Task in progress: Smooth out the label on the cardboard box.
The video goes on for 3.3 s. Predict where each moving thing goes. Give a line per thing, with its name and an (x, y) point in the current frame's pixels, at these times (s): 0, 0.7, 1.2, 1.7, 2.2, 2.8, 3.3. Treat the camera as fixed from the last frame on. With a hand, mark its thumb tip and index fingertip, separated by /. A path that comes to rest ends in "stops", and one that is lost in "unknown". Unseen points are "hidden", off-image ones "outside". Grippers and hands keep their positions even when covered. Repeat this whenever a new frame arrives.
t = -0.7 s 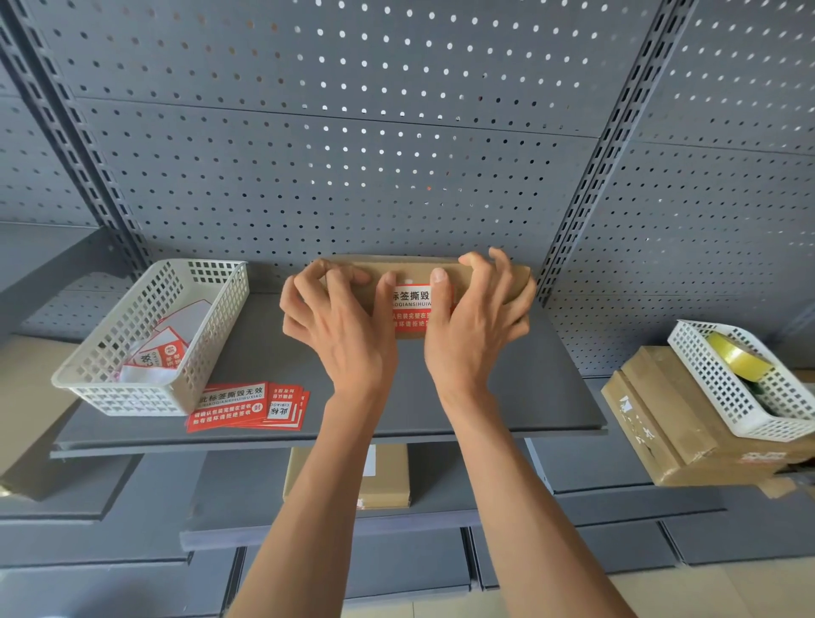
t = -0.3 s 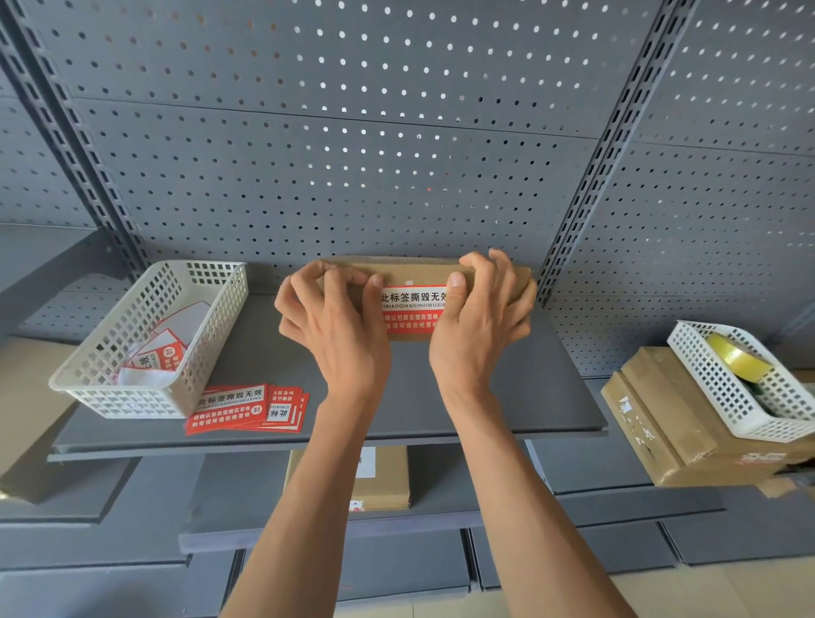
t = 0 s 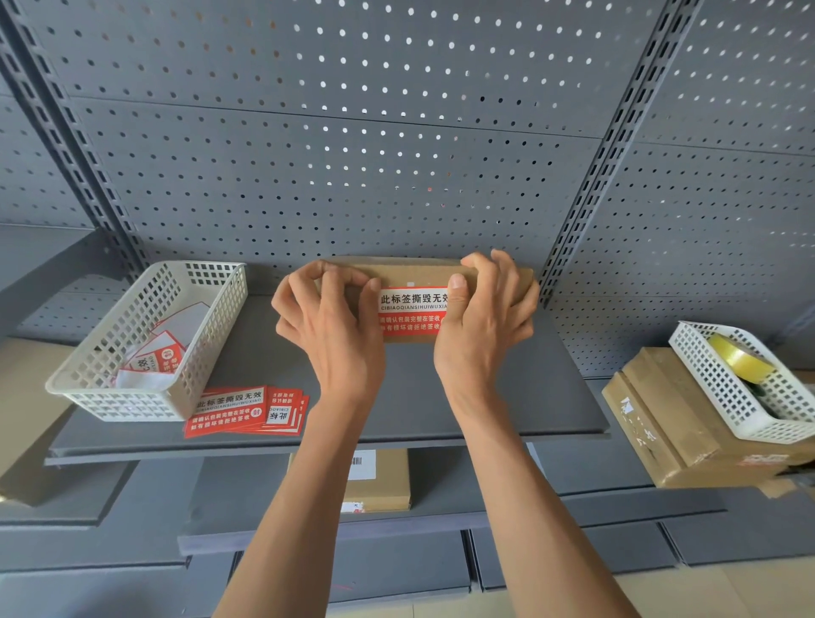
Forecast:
left hand: (372, 280)/(369, 288) (389, 323)/(357, 285) (397, 342)/(359, 286) (408, 338)/(362, 284) (388, 340)/(360, 285) stops
right hand: (462, 277)/(469, 264) (445, 304)/(468, 265) (440, 323)/(470, 261) (410, 330)/(471, 260) (457, 323)/(468, 267) (465, 280)/(463, 272) (442, 339)/(465, 279)

